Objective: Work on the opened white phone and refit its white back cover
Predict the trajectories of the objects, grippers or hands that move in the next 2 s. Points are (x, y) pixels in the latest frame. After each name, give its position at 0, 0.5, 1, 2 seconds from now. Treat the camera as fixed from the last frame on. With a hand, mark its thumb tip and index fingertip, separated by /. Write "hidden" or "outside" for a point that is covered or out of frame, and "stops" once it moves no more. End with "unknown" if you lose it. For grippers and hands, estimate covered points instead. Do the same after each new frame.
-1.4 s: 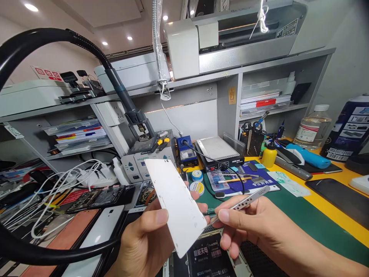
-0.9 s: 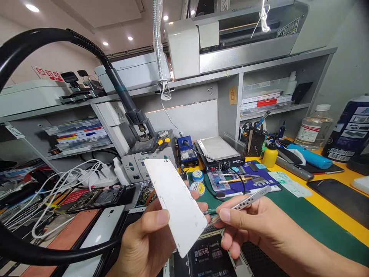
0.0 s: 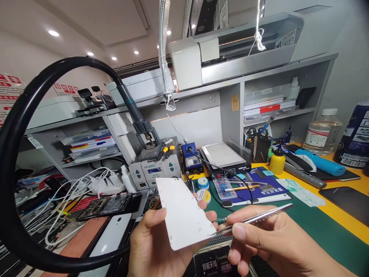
left hand: (166, 210)/(193, 195) (165, 210)/(200, 199) (166, 211)/(199, 198) (166, 210)/(195, 195)
right hand: (230, 224)/(226, 226) (232, 226)/(228, 227) (232, 226)/(233, 227) (231, 225)/(230, 226)

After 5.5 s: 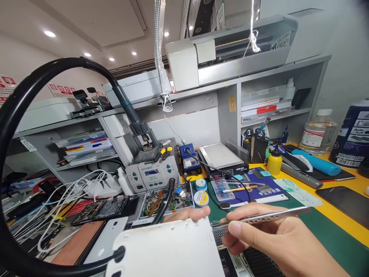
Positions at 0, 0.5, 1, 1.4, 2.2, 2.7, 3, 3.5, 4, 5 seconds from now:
white phone back cover: hidden hidden hidden (162, 204) (203, 232) (188, 245) (190, 244) (187, 250) (185, 244) (186, 244)
perforated metal tweezers: (262, 219) (259, 214) (243, 204) (236, 210) (269, 184) (269, 193) (253, 200) (236, 217) (237, 219) (239, 223)
right hand: (228, 222)/(224, 226) (227, 216)/(224, 223) (222, 211)/(224, 216) (218, 219)/(221, 224) (243, 198)/(242, 199) (247, 209)/(241, 208) (231, 219)/(231, 220) (219, 229)/(221, 233) (216, 227)/(218, 232) (216, 231)/(216, 237)

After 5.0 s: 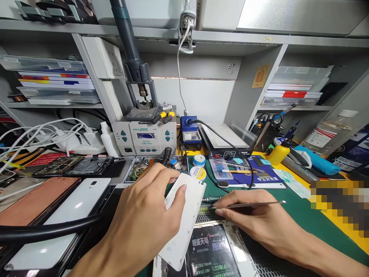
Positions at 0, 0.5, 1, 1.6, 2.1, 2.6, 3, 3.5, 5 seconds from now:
white phone back cover: (185, 219) (186, 219) (185, 220) (185, 220) (185, 221) (185, 220) (185, 220) (185, 221) (188, 203)
perforated metal tweezers: (247, 205) (245, 206) (245, 202) (244, 202) (242, 202) (241, 202) (241, 202) (242, 202) (240, 188)
left hand: (181, 185)/(180, 180) (182, 185)/(182, 182) (181, 185)/(182, 181) (182, 186)/(182, 182) (183, 187)/(183, 183) (182, 188)/(182, 184) (182, 187)/(182, 184) (182, 188)/(183, 185) (191, 204)/(199, 197)
right hand: (218, 208)/(215, 213) (217, 209)/(214, 213) (217, 208)/(215, 214) (216, 205)/(214, 211) (213, 205)/(211, 209) (213, 206)/(211, 209) (212, 206)/(211, 209) (213, 205)/(211, 208) (217, 195)/(218, 199)

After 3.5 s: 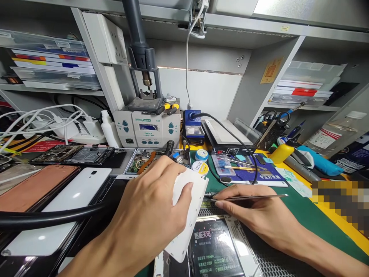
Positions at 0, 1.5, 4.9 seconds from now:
white phone back cover: (190, 215) (192, 196) (181, 227)
perforated metal tweezers: (247, 198) (246, 184) (316, 195)
left hand: (187, 182)/(187, 179) (196, 198)/(204, 192) outside
right hand: (217, 200)/(215, 203) (223, 190)/(222, 194) (266, 201)/(270, 208)

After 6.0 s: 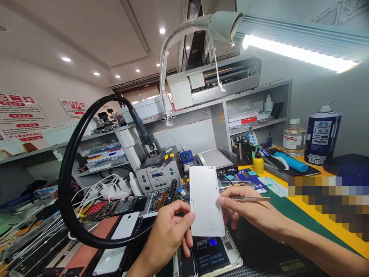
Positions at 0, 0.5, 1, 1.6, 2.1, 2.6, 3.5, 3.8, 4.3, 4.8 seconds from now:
perforated metal tweezers: (246, 200) (245, 193) (241, 192) (242, 192) (245, 197) stops
left hand: (198, 210)/(193, 218) (194, 205)/(198, 221) (192, 208)/(197, 221) (199, 227)/(195, 237) (196, 225)/(195, 236) (196, 222)/(196, 236) (197, 218)/(196, 232) (194, 221)/(192, 230) (193, 222)/(191, 233) (193, 219)/(190, 228)

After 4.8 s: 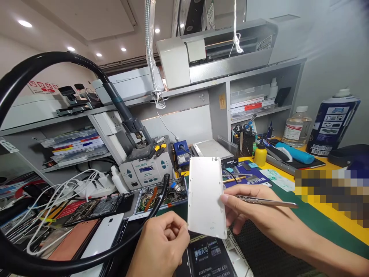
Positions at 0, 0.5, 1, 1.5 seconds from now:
perforated metal tweezers: (261, 202) (262, 195) (263, 193) (261, 191)
left hand: (191, 226)/(188, 239) (192, 221)/(193, 234) (185, 225)/(190, 232) (191, 219)/(189, 236)
right hand: (222, 199)/(222, 207) (223, 193)/(224, 201) (222, 192)/(224, 201) (225, 191)/(225, 202)

